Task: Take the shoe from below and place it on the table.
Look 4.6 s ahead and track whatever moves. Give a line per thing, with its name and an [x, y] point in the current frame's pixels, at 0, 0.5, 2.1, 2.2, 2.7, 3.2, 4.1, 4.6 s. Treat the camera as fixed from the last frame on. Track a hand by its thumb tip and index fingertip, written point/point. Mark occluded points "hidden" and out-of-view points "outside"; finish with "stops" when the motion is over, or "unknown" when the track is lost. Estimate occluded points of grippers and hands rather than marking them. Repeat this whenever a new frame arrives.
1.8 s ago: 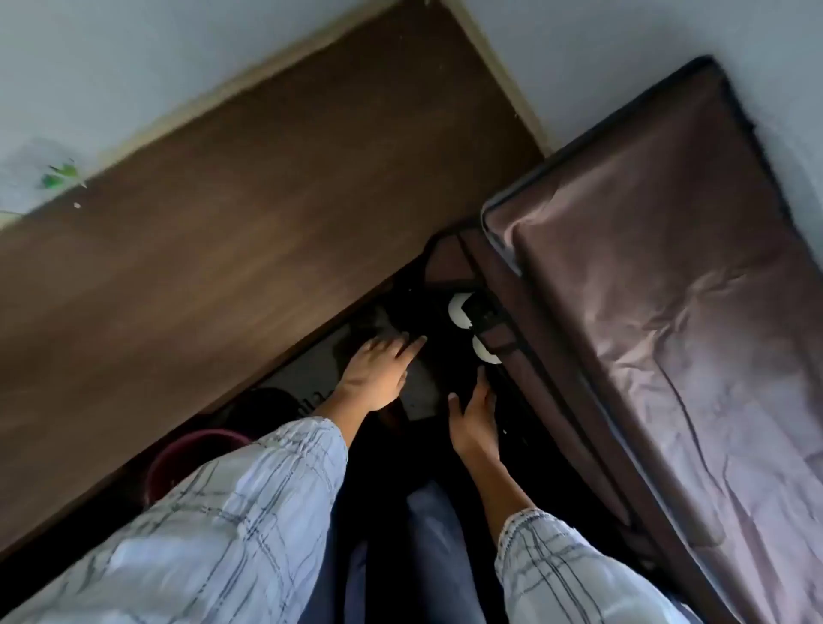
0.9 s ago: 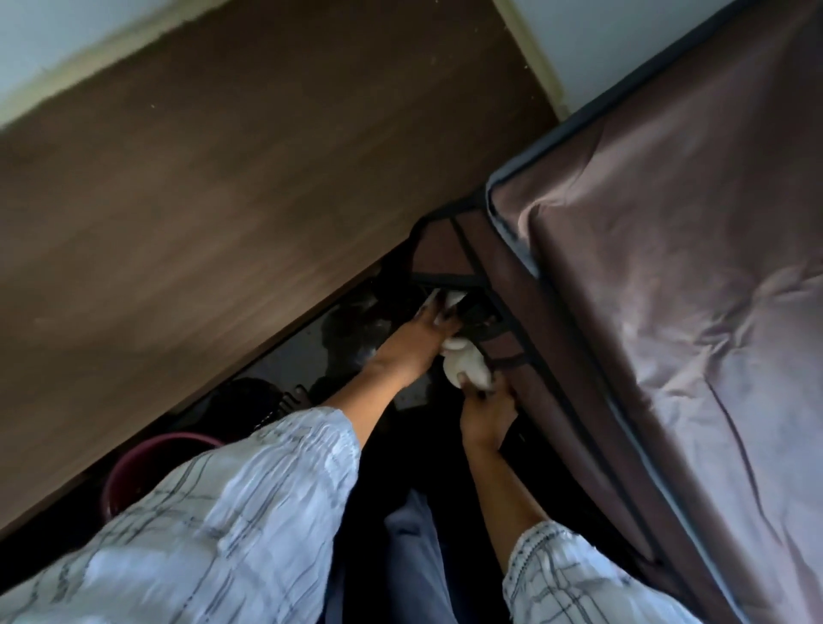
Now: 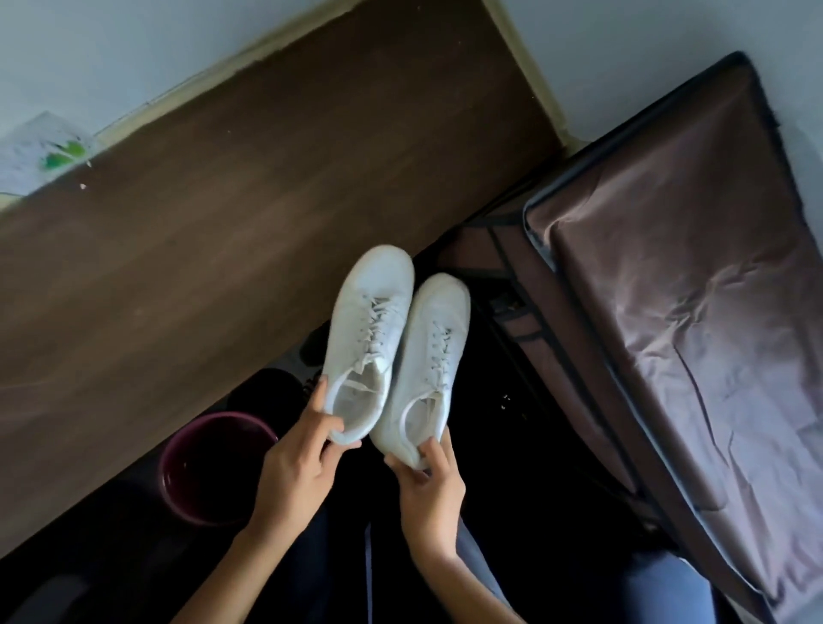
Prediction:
white sneaker: [365, 341] [248, 217] [240, 212] [240, 212] [240, 212] [240, 212] [250, 209] [255, 250]
white sneaker: [426, 367] [325, 214] [303, 190] [303, 190] [303, 190] [303, 190] [313, 173] [310, 203]
clear plastic box of laces: hidden hidden [525, 368] [505, 363] [404, 263] [403, 200] stops
left hand: [352, 442]/[339, 432] [292, 313]/[270, 306] [390, 381]/[391, 363] [392, 379]/[394, 364] [381, 290]/[379, 268] [399, 259]/[386, 224] [299, 278]/[240, 247] [305, 315]/[247, 289]
right hand: [393, 458]/[401, 452] [353, 312]/[342, 284] [514, 395]/[517, 393] [490, 398]/[488, 387] [416, 304]/[409, 295] [407, 254]/[410, 223] [334, 284]/[354, 236] [338, 319]/[347, 281]

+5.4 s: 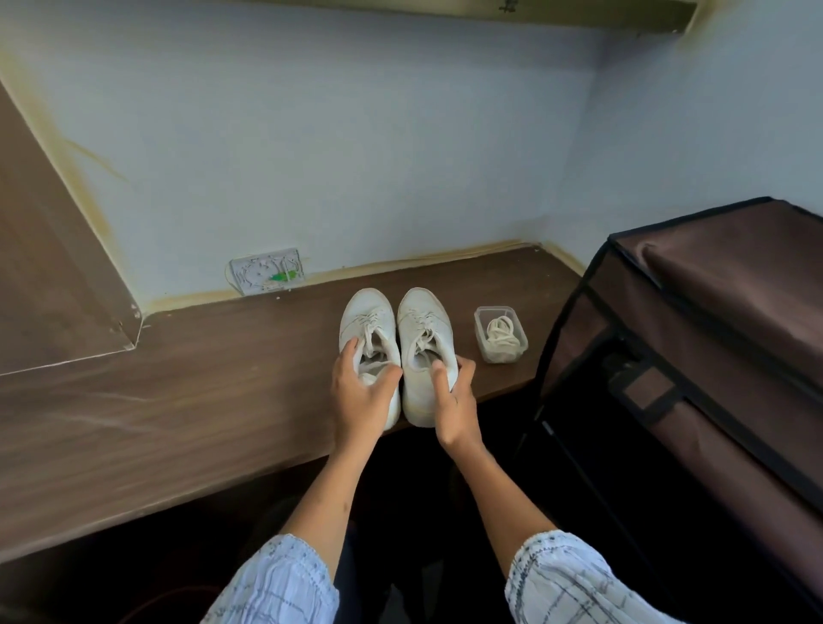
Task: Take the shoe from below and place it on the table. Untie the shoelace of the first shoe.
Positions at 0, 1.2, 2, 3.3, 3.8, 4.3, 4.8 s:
white sneaker: [369, 345] [333, 303] [324, 304] [402, 311] [400, 300] stops
white sneaker: [426, 347] [376, 347] [367, 352] [379, 366] stops
white shoelace: [424, 335] [424, 335] [424, 335] [424, 335] [378, 353] [334, 338] [368, 340]
left hand: [398, 366]/[362, 337] [370, 345]/[312, 302] [364, 364]/[311, 301] [375, 318]/[369, 318] [363, 311]/[358, 308] [284, 312]/[282, 310] [316, 325]/[331, 304]
right hand: [432, 356]/[441, 358] [434, 361]/[441, 346] [361, 314]/[354, 273] [415, 354]/[458, 311] [401, 330]/[398, 323] [369, 331]/[369, 306] [378, 320]/[375, 312]

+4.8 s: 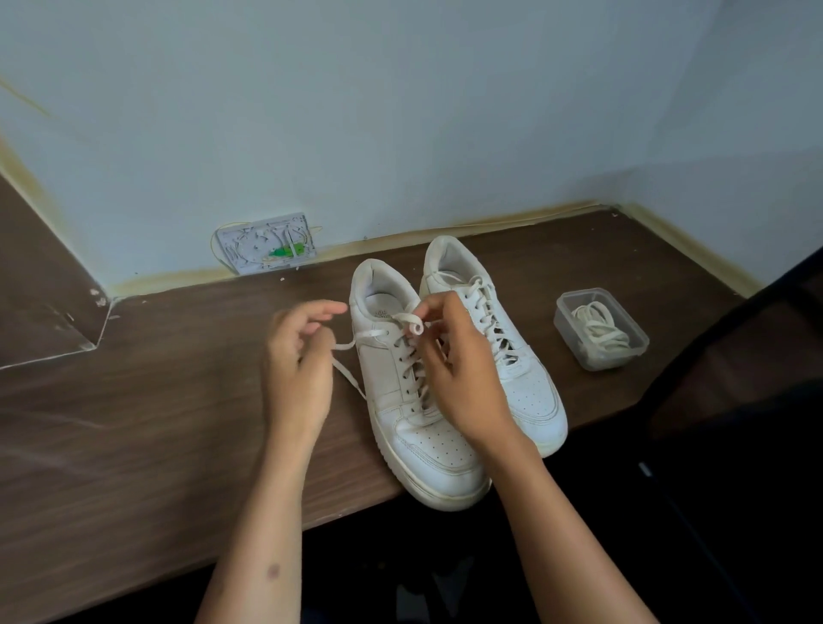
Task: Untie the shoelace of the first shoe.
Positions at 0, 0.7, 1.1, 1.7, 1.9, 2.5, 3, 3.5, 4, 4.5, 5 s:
white sneaker: [499, 345] [487, 336] [484, 321] [501, 324] stops
white sneaker: [411, 386] [411, 386] [411, 386] [402, 379] [403, 380] [401, 379] [405, 378] [401, 376] stops
white shoelace: [399, 337] [415, 359] [415, 357] [407, 353] [410, 357] [402, 351] [407, 349] [403, 342] [379, 334] [401, 349] [390, 343]
left hand: [326, 334]/[348, 303] [403, 336]/[401, 321] [395, 334]/[398, 328] [384, 352]/[388, 355] [405, 333]/[392, 328] [370, 352]/[375, 367] [389, 336]/[385, 321] [356, 300]/[345, 275] [315, 310]/[322, 305] [377, 325]/[377, 316] [346, 322]/[351, 312]
right hand: [419, 328]/[415, 317] [471, 378]/[504, 316] [476, 346]/[513, 303] [383, 412]/[442, 333] [382, 412]/[441, 335] [383, 404]/[448, 330] [381, 400]/[450, 330] [380, 402]/[446, 327] [378, 404]/[443, 326] [376, 403]/[441, 328] [390, 381]/[447, 327]

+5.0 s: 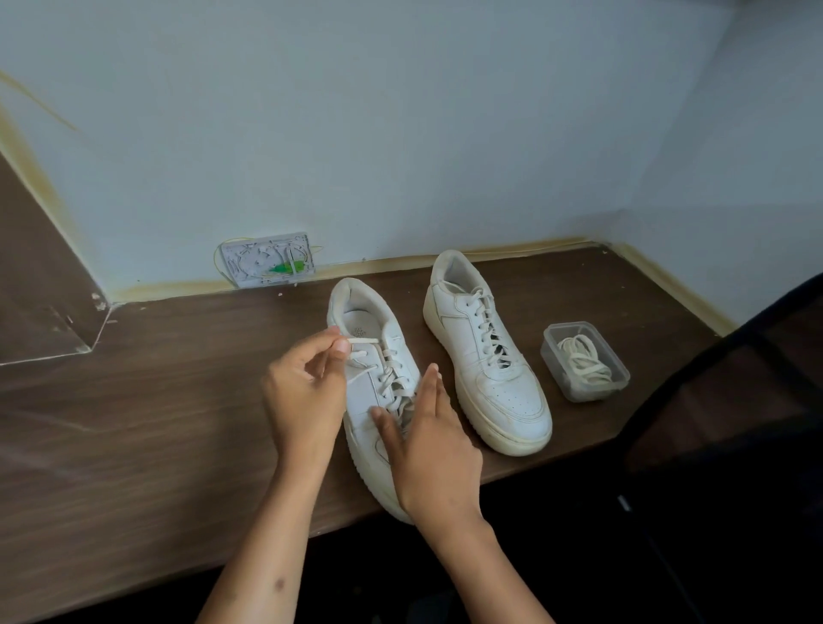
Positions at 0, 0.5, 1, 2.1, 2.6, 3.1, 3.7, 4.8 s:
left hand: [338, 340]/[344, 331] [311, 339]/[326, 345] [346, 369]/[341, 331] [390, 405]/[297, 373] [380, 399]/[312, 370] [379, 397]/[321, 356] [383, 398]/[317, 360] [382, 397]/[322, 364]
right hand: [377, 400]/[436, 351] [382, 398]/[447, 364] [404, 370]/[411, 330] [405, 336]/[406, 328] [438, 330]/[429, 329] [414, 342]/[411, 340] [390, 343]/[407, 345] [405, 333]/[428, 334]

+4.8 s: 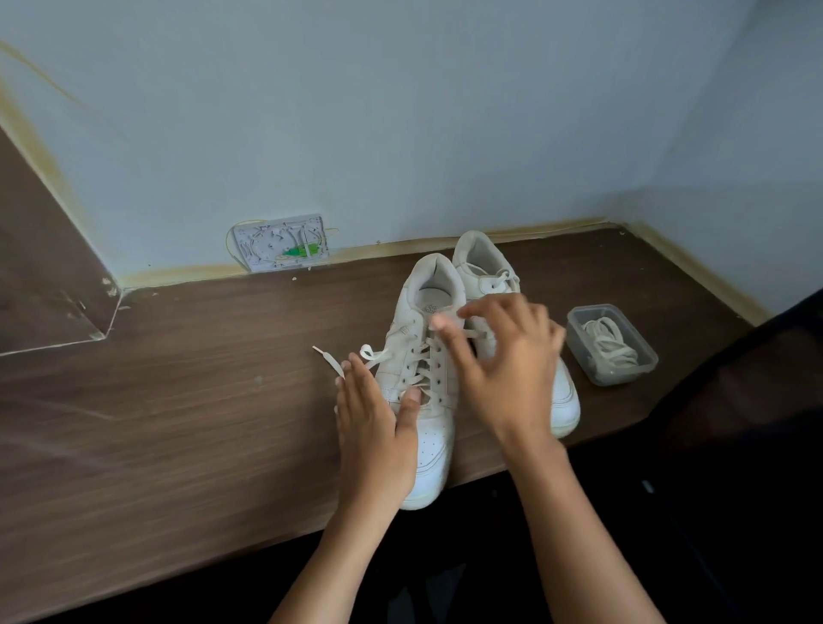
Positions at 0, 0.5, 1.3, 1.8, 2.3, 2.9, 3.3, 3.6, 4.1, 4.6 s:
left hand: [409, 382]/[346, 349] [407, 386]/[348, 351] [404, 383]/[354, 350] [406, 382]/[366, 351] [407, 382]/[365, 348] [406, 381]/[362, 350] [406, 382]/[360, 349] [406, 383]/[360, 350] [406, 381]/[360, 348] [408, 380]/[368, 350]
right hand: [437, 316]/[458, 318] [463, 318]/[454, 322] [437, 319]/[447, 303] [434, 335]/[440, 316] [441, 318]/[446, 321] [503, 320]/[497, 307] [509, 307]/[502, 313] [507, 305]/[501, 310] [443, 329]/[438, 327] [491, 338]/[487, 315]

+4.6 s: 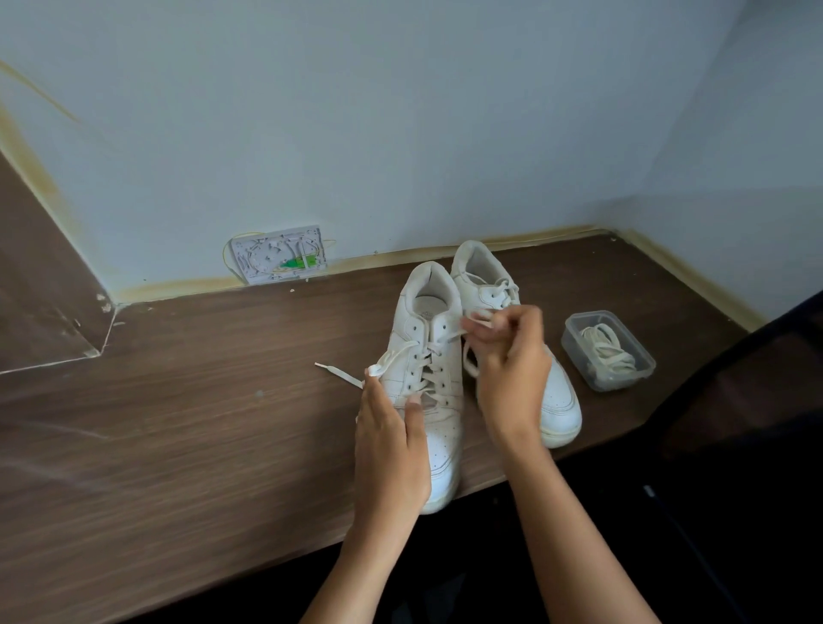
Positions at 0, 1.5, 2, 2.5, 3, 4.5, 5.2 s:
white shoelace: [431, 355] [424, 355] [433, 353] [440, 353] [427, 359] [429, 352] [448, 364]
left hand: [412, 391]/[371, 362] [408, 391]/[361, 347] [409, 389]/[363, 343] [411, 391]/[369, 351] [416, 399]/[384, 356] [419, 386]/[404, 342] [425, 380]/[410, 339]
right hand: [494, 348]/[490, 325] [422, 343]/[428, 339] [430, 330]/[446, 325] [466, 308]/[460, 327] [435, 336]/[436, 341] [432, 334]/[446, 325] [458, 320]/[474, 303]

